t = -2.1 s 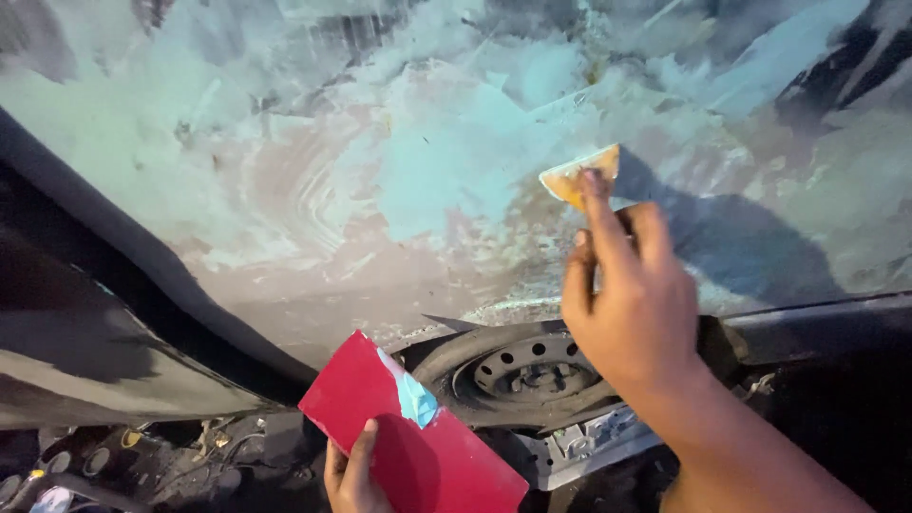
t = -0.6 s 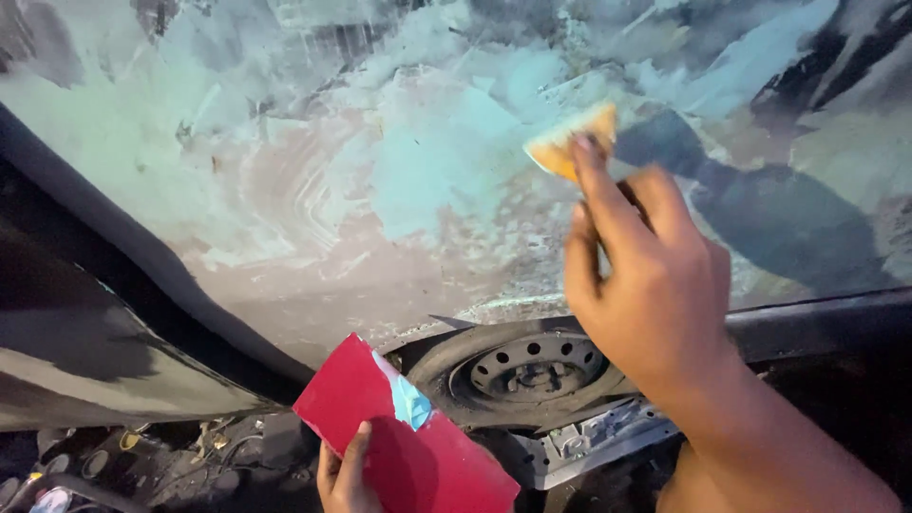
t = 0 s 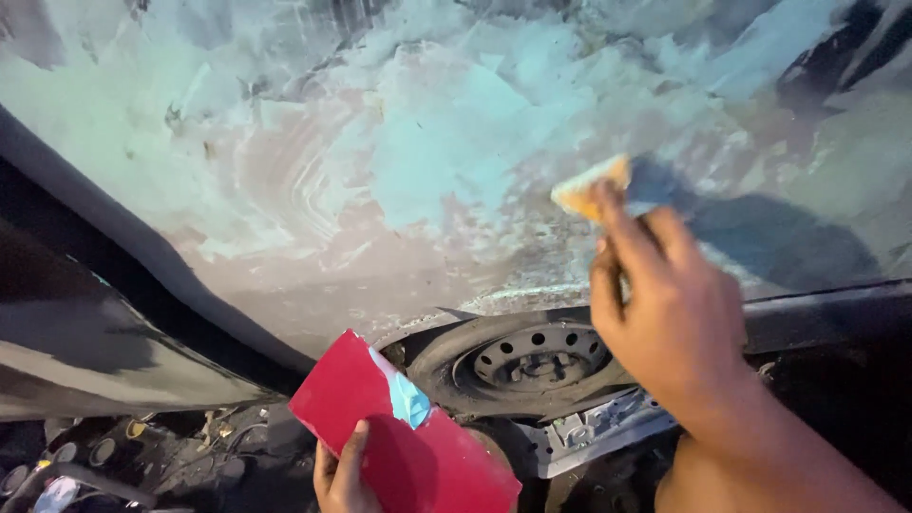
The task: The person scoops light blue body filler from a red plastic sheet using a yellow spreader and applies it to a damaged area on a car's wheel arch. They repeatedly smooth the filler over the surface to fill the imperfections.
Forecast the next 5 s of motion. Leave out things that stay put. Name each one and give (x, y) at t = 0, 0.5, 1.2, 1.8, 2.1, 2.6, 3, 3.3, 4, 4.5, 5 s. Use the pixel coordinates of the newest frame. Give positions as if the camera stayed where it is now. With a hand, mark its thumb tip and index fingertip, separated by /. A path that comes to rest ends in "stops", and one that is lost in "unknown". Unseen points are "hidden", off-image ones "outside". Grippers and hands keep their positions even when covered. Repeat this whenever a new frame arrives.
yellow plastic spreader: (594, 190) (596, 186) (496, 385) (466, 368) (474, 374) (485, 382) (494, 388) (500, 393) (528, 347) (604, 148) (565, 112)
red plastic sheet: (402, 433) (414, 426) (396, 412) (431, 423) (455, 415) (457, 411) (460, 410) (457, 406) (435, 413) (422, 407) (422, 405)
left hand: (364, 426)/(348, 409) (378, 419)/(364, 404) (401, 433)/(391, 411) (438, 429)/(426, 400) (471, 437)/(445, 404) (471, 426)/(451, 395) (477, 423)/(456, 394) (458, 426)/(442, 394) (422, 419)/(418, 408) (408, 412)/(390, 397) (405, 414)/(386, 398)
right hand: (605, 252)/(601, 182) (600, 243)/(596, 188) (525, 400)/(504, 396) (508, 395)/(472, 364) (506, 398)/(487, 395) (511, 396)/(493, 400) (510, 394)/(508, 409) (517, 395)/(504, 404) (562, 355)/(541, 348) (636, 183)/(617, 160) (594, 156)/(576, 129)

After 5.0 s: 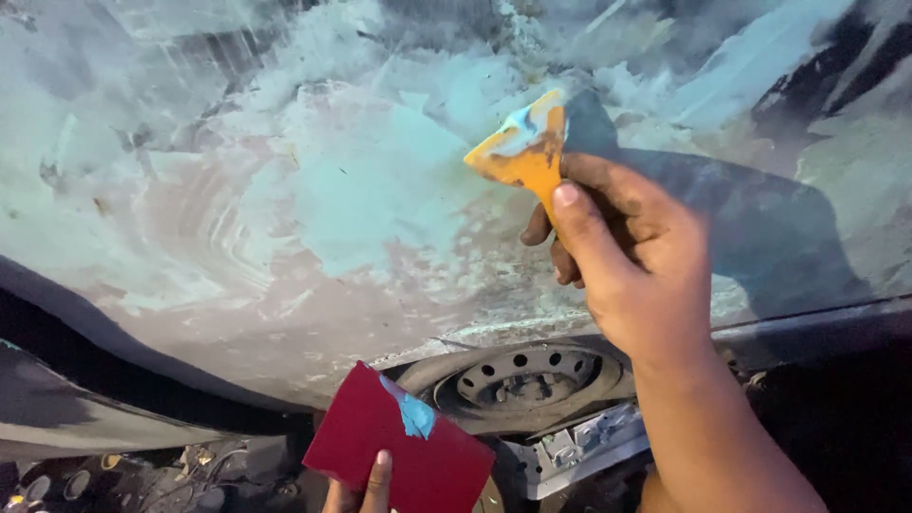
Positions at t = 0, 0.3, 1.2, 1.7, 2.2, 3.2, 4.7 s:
yellow plastic spreader: (526, 150) (537, 175) (545, 127) (581, 200) (558, 217) (523, 117) (586, 136)
red plastic sheet: (398, 446) (396, 446) (395, 451) (395, 451) (385, 456) (376, 458) (374, 462)
left hand: (379, 458)/(360, 439) (381, 459)/(364, 442) (379, 459)/(363, 438) (379, 456)/(362, 434) (366, 464)/(348, 443) (358, 466)/(337, 442) (358, 469)/(339, 445)
right hand: (561, 201)/(540, 168) (568, 218)/(558, 213) (583, 203)/(559, 147) (599, 274)/(590, 208) (568, 287)/(558, 218) (540, 209)/(532, 130) (606, 215)/(600, 147)

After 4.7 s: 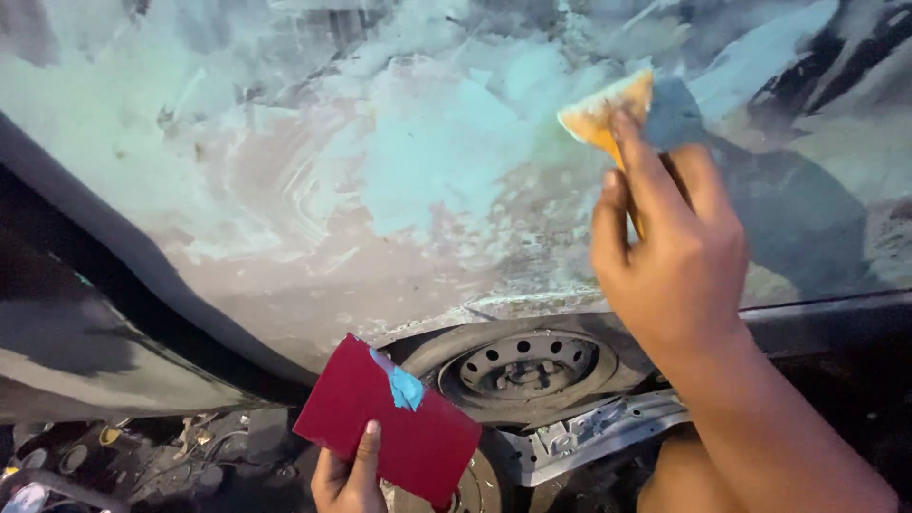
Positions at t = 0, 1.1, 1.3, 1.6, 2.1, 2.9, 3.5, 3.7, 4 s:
yellow plastic spreader: (608, 114) (596, 181) (613, 203) (594, 73) (633, 176) (630, 88) (597, 165) (618, 56) (608, 194)
right hand: (620, 183)/(620, 122) (589, 254)/(601, 179) (620, 257)/(622, 195) (604, 155)/(604, 79) (639, 236)/(641, 174) (639, 164)/(640, 94) (607, 230)/(606, 160) (624, 136)/(628, 54) (611, 260)/(608, 191)

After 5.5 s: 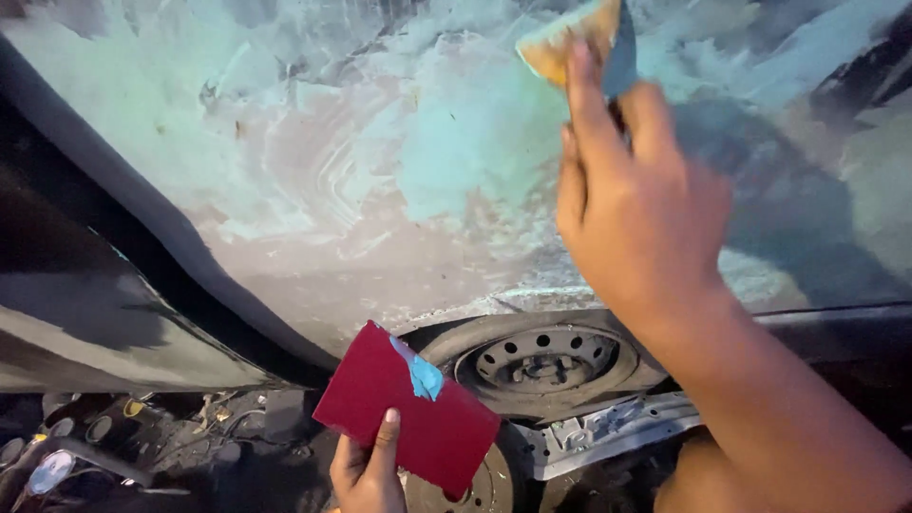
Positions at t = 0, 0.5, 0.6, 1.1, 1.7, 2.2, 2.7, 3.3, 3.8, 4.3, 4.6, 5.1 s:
yellow plastic spreader: (571, 43) (595, 253) (590, 275) (502, 393) (493, 390) (492, 389) (494, 383) (507, 390) (543, 349) (701, 228) (734, 152) (776, 147)
red plastic sheet: (406, 410) (403, 414) (402, 412) (407, 414) (412, 417) (423, 423) (429, 420) (438, 412) (448, 410) (443, 408) (441, 404) (453, 392)
left hand: (392, 413)/(378, 397) (387, 417)/(370, 397) (387, 417)/(372, 397) (398, 432)/(375, 409) (416, 433)/(390, 407) (431, 439)/(404, 419) (439, 431)/(420, 418) (440, 420)/(427, 407) (428, 416)/(408, 398) (424, 407)/(397, 385) (420, 403)/(394, 379) (437, 391)/(406, 367)
right hand: (577, 139)/(579, 62) (623, 305)/(608, 254) (625, 316)/(603, 277) (529, 402)/(517, 399) (514, 404)/(502, 409) (512, 403)/(496, 405) (513, 399)/(490, 398) (530, 403)/(520, 402) (577, 373)/(557, 355) (704, 279)/(719, 241) (746, 213)/(756, 169) (766, 222)/(794, 157)

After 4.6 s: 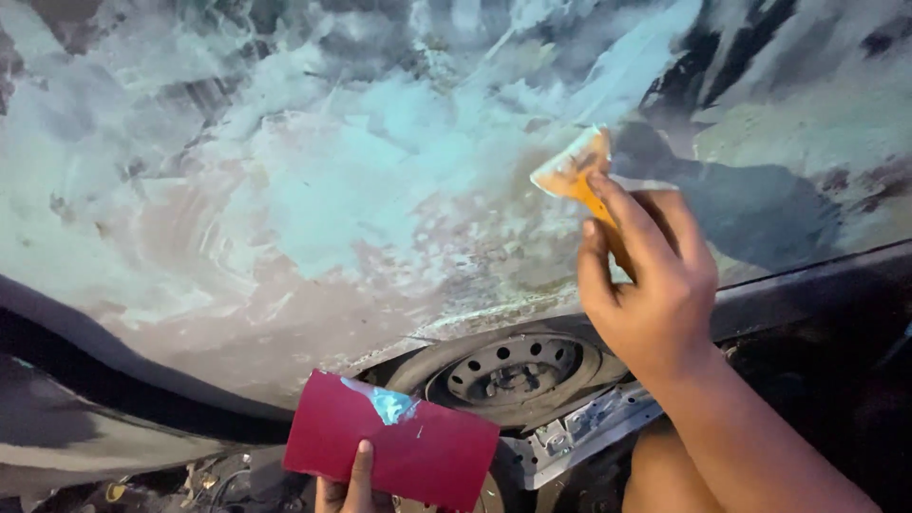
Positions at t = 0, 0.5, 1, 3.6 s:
yellow plastic spreader: (577, 170) (608, 161) (635, 205) (570, 157)
red plastic sheet: (390, 442) (402, 427) (404, 431) (393, 437)
left hand: (366, 446)/(341, 425) (382, 430)/(353, 410) (384, 435)/(355, 413) (375, 439)/(348, 412)
right hand: (602, 223)/(596, 184) (620, 229)/(621, 169) (652, 257)/(631, 206) (582, 196)/(572, 158)

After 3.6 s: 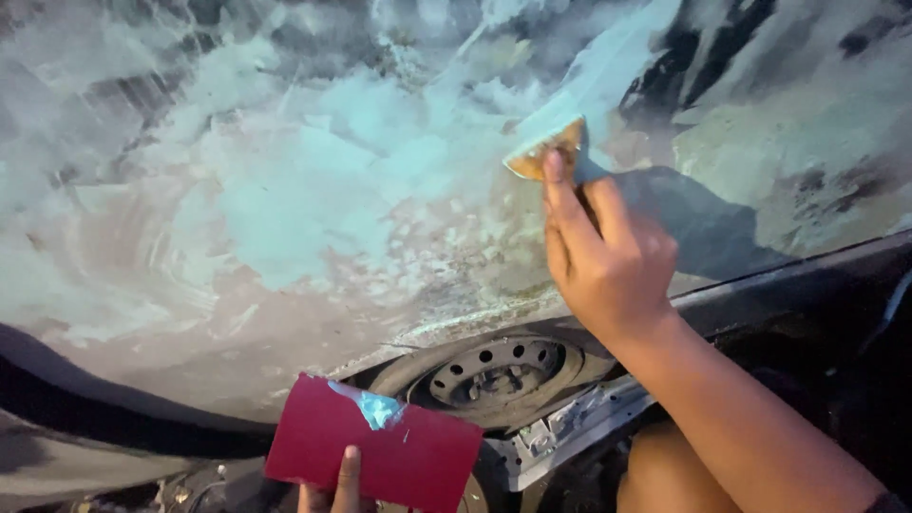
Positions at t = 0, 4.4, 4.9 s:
yellow plastic spreader: (549, 154) (586, 193) (574, 141)
right hand: (562, 194)/(551, 155) (573, 276)/(588, 198) (601, 202)/(578, 140)

